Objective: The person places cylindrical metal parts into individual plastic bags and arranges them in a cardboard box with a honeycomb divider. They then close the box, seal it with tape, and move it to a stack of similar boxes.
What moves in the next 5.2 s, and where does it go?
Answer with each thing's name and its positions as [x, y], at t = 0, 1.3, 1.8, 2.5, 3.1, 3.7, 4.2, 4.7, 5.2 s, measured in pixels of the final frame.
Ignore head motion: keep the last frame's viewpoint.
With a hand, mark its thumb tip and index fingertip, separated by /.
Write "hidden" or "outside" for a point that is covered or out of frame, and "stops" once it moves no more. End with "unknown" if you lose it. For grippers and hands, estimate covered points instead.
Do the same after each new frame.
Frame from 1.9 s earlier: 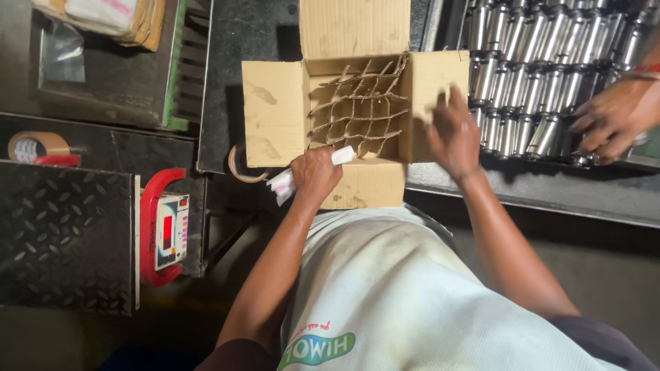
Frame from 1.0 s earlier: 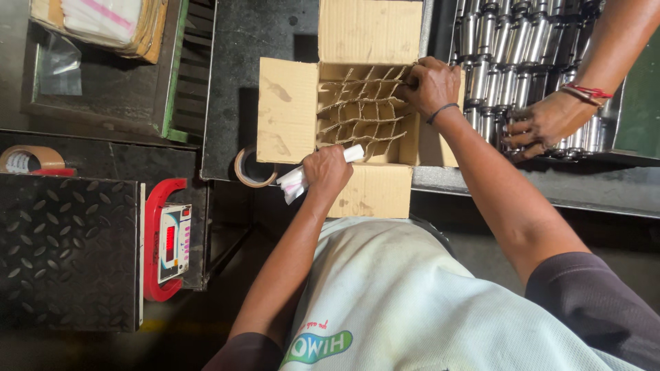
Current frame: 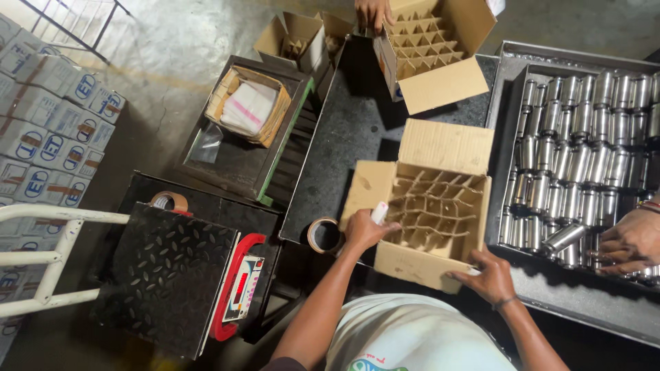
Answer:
open cardboard box: [433, 211] [444, 211] [444, 211] [444, 211] [444, 211] [444, 211] [445, 214] [456, 213] [454, 206]
cardboard honeycomb divider: [431, 209] [431, 209] [431, 209] [431, 209] [431, 209] [442, 214] [442, 213] [456, 204] [456, 204]
bundle of pink-striped plastic bags: [375, 216] [442, 260] [437, 236] [468, 239] [471, 264] [380, 235] [383, 232] [404, 229] [423, 252]
steel cylinder: hidden hidden hidden [574, 252] [500, 260] [443, 227] stops
clear plastic bag: hidden [463, 236] [465, 250] [489, 243] [478, 254] [446, 228] stops
left hand: [399, 227]/[380, 222] [446, 235]/[450, 233] [461, 243]/[451, 239] [493, 243]/[477, 246] [494, 263]/[496, 258] [407, 236]/[398, 228] [407, 235]/[396, 227] [423, 237]/[412, 227] [436, 231]/[438, 229]
right hand: [455, 276]/[474, 266] [482, 235]/[480, 239] [498, 266]/[519, 247] [548, 249]/[575, 256] [504, 264]/[498, 249] [462, 228]/[460, 220] [456, 263]/[476, 243] [467, 279]/[483, 267] [469, 259]/[475, 252]

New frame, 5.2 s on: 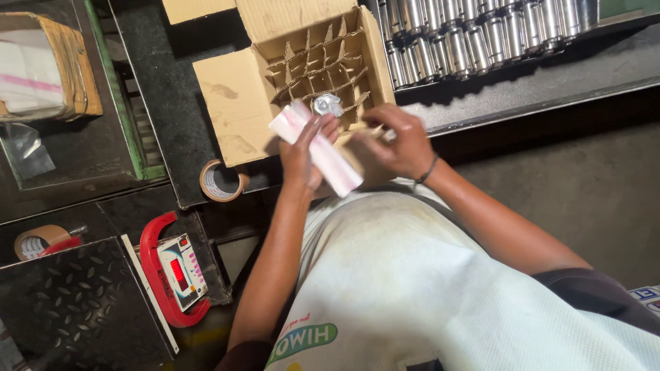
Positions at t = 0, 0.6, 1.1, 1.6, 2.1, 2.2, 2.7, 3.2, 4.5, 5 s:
bundle of pink-striped plastic bags: [316, 149] [343, 114] [339, 110] [298, 164] [307, 156] [328, 145] [313, 137] [329, 120] [313, 128] [303, 123]
steel cylinder: hidden hidden [429, 93] [383, 136] [347, 99] stops
clear plastic bag: hidden [378, 109] [363, 96] [364, 129] [348, 100] stops
steel cylinder: hidden hidden hidden hidden hidden hidden hidden [413, 96] [318, 81] [318, 81]
clear plastic bag: hidden hidden hidden hidden hidden hidden [353, 116] [352, 100] [318, 81] [318, 81]
clear plastic bag: hidden hidden hidden hidden hidden hidden hidden hidden [353, 122] [322, 119]
left hand: [315, 120]/[319, 114] [364, 113]/[359, 108] [361, 101]/[356, 106] [298, 127]/[303, 133] [305, 130]/[308, 123] [317, 124]/[326, 109] [344, 120]/[337, 121] [348, 109]/[343, 115] [334, 115]/[329, 124] [323, 117]/[315, 129]
right hand: [356, 136]/[361, 122] [404, 108]/[405, 76] [452, 85]/[428, 98] [371, 142]/[374, 112] [344, 132]/[346, 117] [348, 128]/[350, 119] [393, 119]/[409, 86] [430, 93]/[414, 109] [362, 118]/[370, 101] [397, 21]/[423, 24]

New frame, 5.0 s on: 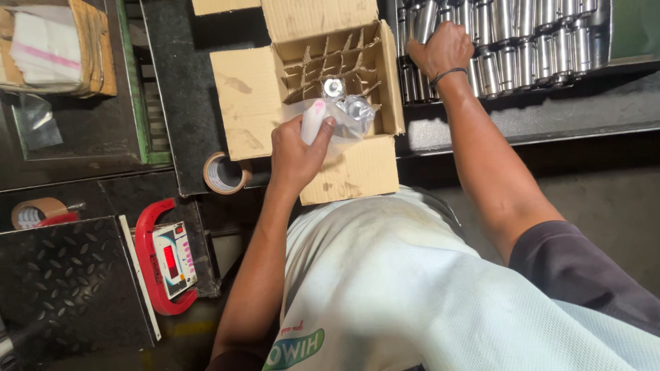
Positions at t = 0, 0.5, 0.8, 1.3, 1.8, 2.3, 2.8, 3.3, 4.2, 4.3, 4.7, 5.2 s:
bundle of pink-striped plastic bags: [311, 124] [351, 139] [376, 161] [298, 169] [316, 146] [326, 126] [361, 138] [275, 154] [285, 152] [304, 148] [340, 119] [335, 127]
steel cylinder: [425, 25] [365, 126] [361, 111] [354, 88] [350, 84] stops
clear plastic bag: [330, 122] [314, 136] [329, 160] [350, 84] stops
steel cylinder: hidden hidden hidden hidden hidden [470, 73] [391, 134] [315, 91] [308, 91] stops
clear plastic bag: hidden hidden hidden hidden [359, 122] [342, 118] [343, 107] [299, 88] [308, 91] stops
clear plastic bag: hidden hidden hidden hidden hidden hidden hidden hidden hidden hidden [353, 141] [343, 116]
left hand: [331, 120]/[322, 131] [357, 139]/[360, 140] [394, 157]/[391, 148] [298, 135]/[303, 137] [331, 118]/[334, 114] [341, 130]/[333, 130] [365, 125]/[371, 122] [303, 140]/[291, 132] [289, 126]/[291, 114] [299, 126]/[308, 115] [356, 117]/[339, 113] [353, 121]/[341, 128]
right hand: [414, 37]/[439, 43] [364, 145]/[354, 124] [367, 162]/[349, 141] [376, 83]/[382, 74] [355, 117]/[355, 121] [423, 97]/[454, 83] [395, 139]/[396, 129] [311, 107]/[311, 80] [297, 103]/[312, 97] [314, 138]/[319, 123] [368, 141]/[369, 116] [428, 86]/[449, 93]

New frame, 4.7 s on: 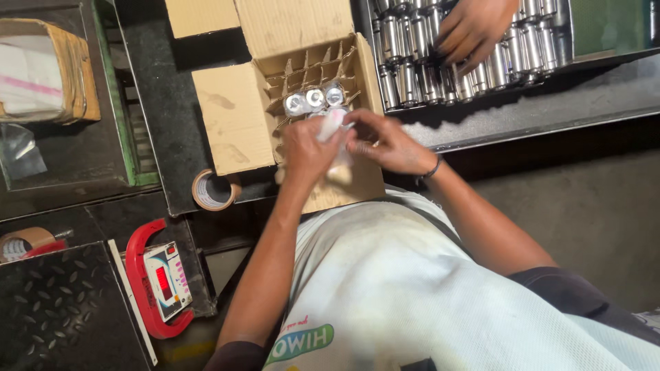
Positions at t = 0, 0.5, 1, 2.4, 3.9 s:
bundle of pink-striped plastic bags: [327, 129] [322, 137] [330, 147] [286, 182] [320, 143]
steel cylinder: [408, 85] [410, 81] [347, 140] [306, 150] hidden
clear plastic bag: [340, 149] [329, 127] [300, 156] [306, 145] hidden
left hand: [341, 127]/[325, 124] [339, 131]/[328, 138] [350, 141]/[351, 137] [296, 162]/[284, 139] [312, 121]/[319, 110]
right hand: [355, 149]/[354, 124] [409, 92]/[429, 98] [358, 158]/[348, 132] [317, 170]/[310, 134] [335, 128]/[337, 114]

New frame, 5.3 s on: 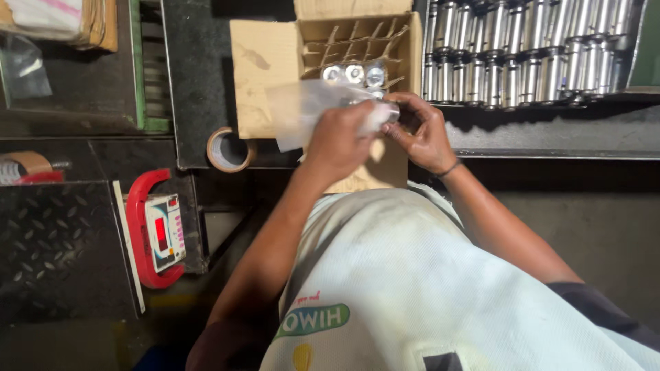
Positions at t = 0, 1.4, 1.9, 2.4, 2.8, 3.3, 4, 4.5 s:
bundle of pink-striped plastic bags: [371, 121] [311, 141] [370, 124] [367, 108] [367, 109] [345, 97] [343, 122] [305, 155]
steel cylinder: [384, 111] hidden [308, 128] stops
clear plastic bag: [315, 111] hidden [308, 128] stops
steel cylinder: hidden hidden hidden hidden [486, 88] [475, 81] [384, 150] [362, 135]
clear plastic bag: hidden [313, 108] [394, 133] [402, 158] [402, 157] [363, 94] [379, 133] [353, 127]
left hand: [374, 121]/[377, 110] [301, 121]/[310, 111] [399, 124]/[399, 116] [382, 137]/[369, 124] [376, 131]/[368, 127] [359, 103]/[347, 106] [370, 112]/[375, 116] [314, 137]/[319, 130]
right hand: [388, 133]/[390, 110] [324, 123]/[331, 107] [397, 136]/[391, 89] [411, 162]/[392, 108] [418, 151]/[398, 104] [438, 103]/[463, 103] [389, 126]/[390, 107] [348, 151]/[355, 110]

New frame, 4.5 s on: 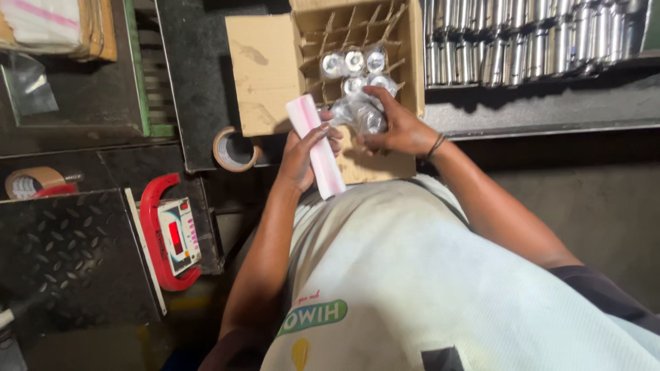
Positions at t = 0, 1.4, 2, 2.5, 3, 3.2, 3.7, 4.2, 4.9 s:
bundle of pink-striped plastic bags: [316, 146] [358, 104] [361, 97] [365, 98] [367, 95] [372, 96] [343, 126] [318, 149] [320, 149]
steel cylinder: [371, 121] hidden hidden hidden hidden hidden hidden [355, 113] [355, 113]
steel cylinder: hidden hidden [505, 68] [488, 96] [443, 104] [409, 96] [400, 140] [372, 117] [376, 115]
clear plastic bag: hidden [380, 117] [380, 91] [380, 88] [377, 78] [349, 72] [391, 124] [370, 116] [375, 118]
left hand: [323, 127]/[328, 120] [371, 101]/[371, 101] [377, 96]/[373, 93] [383, 95]/[377, 95] [383, 93]/[379, 91] [382, 96]/[387, 76] [361, 91]/[366, 102] [324, 116]/[327, 114] [326, 122]/[328, 120]
right hand: [359, 139]/[362, 96] [391, 123]/[391, 84] [469, 81]/[506, 89] [465, 89]/[476, 89] [475, 91]/[448, 105] [409, 124]/[420, 97] [404, 122]/[386, 108] [367, 104]/[391, 88] [375, 114]/[389, 100]

